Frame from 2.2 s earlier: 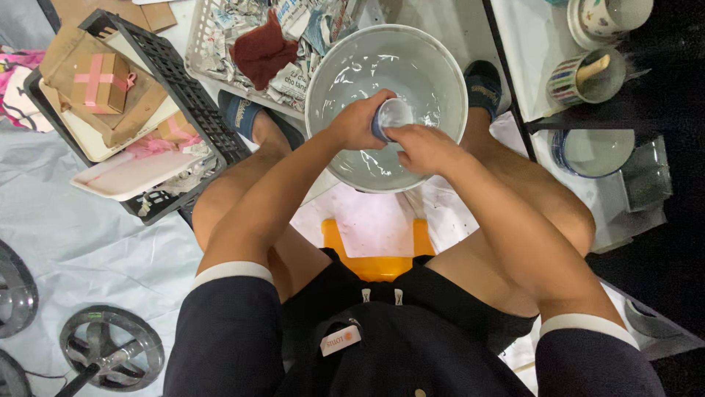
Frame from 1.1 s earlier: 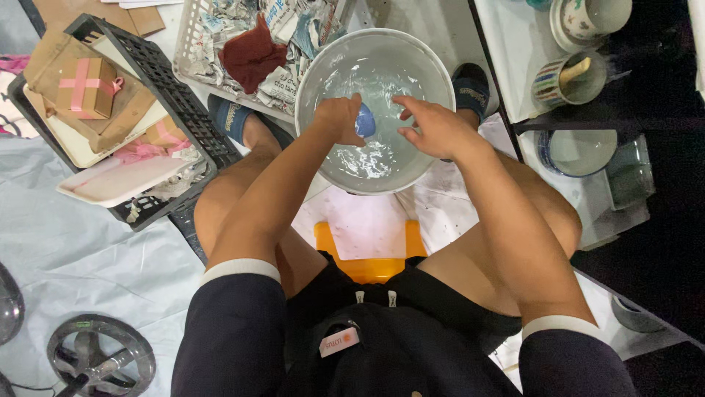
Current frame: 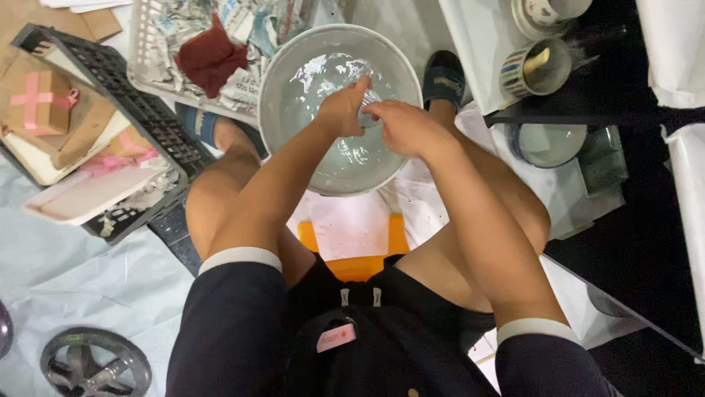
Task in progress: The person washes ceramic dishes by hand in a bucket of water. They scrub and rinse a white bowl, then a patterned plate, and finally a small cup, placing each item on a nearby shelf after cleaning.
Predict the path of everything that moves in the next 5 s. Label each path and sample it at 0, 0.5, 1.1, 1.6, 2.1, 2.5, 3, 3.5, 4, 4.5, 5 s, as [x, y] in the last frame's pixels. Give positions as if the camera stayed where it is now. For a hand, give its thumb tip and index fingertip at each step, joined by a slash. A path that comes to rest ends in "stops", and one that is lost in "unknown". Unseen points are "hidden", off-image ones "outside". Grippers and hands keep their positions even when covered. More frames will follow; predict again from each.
small blue and white cup: [369, 107] [350, 110] [339, 108] [339, 110] [342, 107] [324, 108] [333, 107] [323, 115] [343, 114] [326, 92] [318, 94]
left hand: [358, 134]/[365, 87] [347, 146]/[341, 90] [330, 140]/[320, 96] [337, 140]/[327, 92] [338, 133]/[333, 85] [313, 125]/[322, 81] [317, 108]/[340, 75] [313, 136]/[319, 103] [341, 140]/[342, 95] [345, 123]/[311, 69] [336, 122]/[305, 63]
right hand: [391, 128]/[365, 112] [363, 134]/[341, 125] [356, 142]/[331, 134] [360, 138]/[341, 131] [360, 131]/[339, 127] [373, 128]/[354, 112] [367, 142]/[351, 122] [365, 146]/[354, 127] [371, 138]/[361, 132] [352, 108]/[348, 103] [338, 115]/[331, 105]

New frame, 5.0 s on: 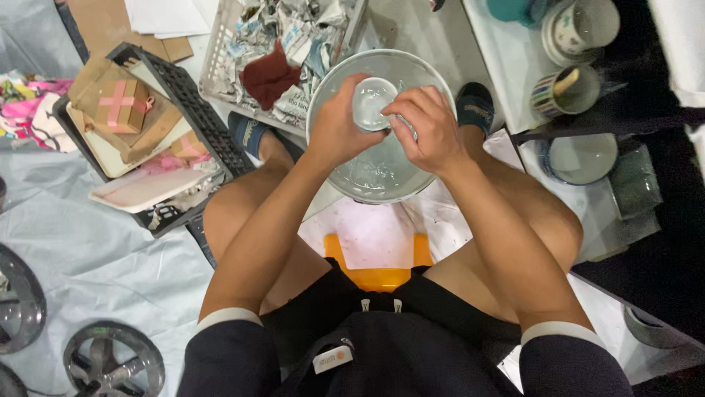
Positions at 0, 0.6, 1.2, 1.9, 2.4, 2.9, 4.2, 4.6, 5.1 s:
small blue and white cup: [374, 105] [388, 114] [389, 117] [374, 107] [364, 109] [366, 119] [374, 120] [379, 124] [385, 127]
left hand: [387, 131]/[366, 77] [382, 140]/[379, 92] [384, 141]/[380, 93] [372, 130]/[369, 84] [354, 126]/[368, 84] [353, 127]/[360, 103] [371, 149]/[365, 90] [372, 149]/[371, 105] [372, 151]/[378, 108]
right hand: [393, 123]/[387, 113] [370, 161]/[381, 135] [369, 151]/[385, 131] [390, 113]/[385, 104] [404, 113]/[396, 102] [404, 129]/[398, 112] [394, 139]/[373, 120] [390, 152]/[372, 133] [391, 159]/[378, 150]

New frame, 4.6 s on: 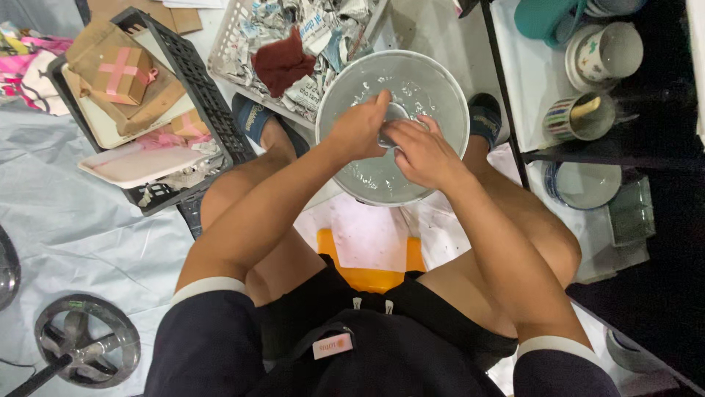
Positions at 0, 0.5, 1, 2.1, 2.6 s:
small blue and white cup: [392, 124] [398, 127] [396, 127] [369, 138] [364, 124]
left hand: [382, 148]/[386, 103] [381, 150]/[393, 106] [381, 151]/[390, 106] [362, 162]/[360, 119] [382, 127]/[359, 123]
right hand: [402, 154]/[385, 132] [401, 160]/[388, 150] [399, 161]/[381, 140] [393, 162]/[387, 125] [395, 157]/[391, 119]

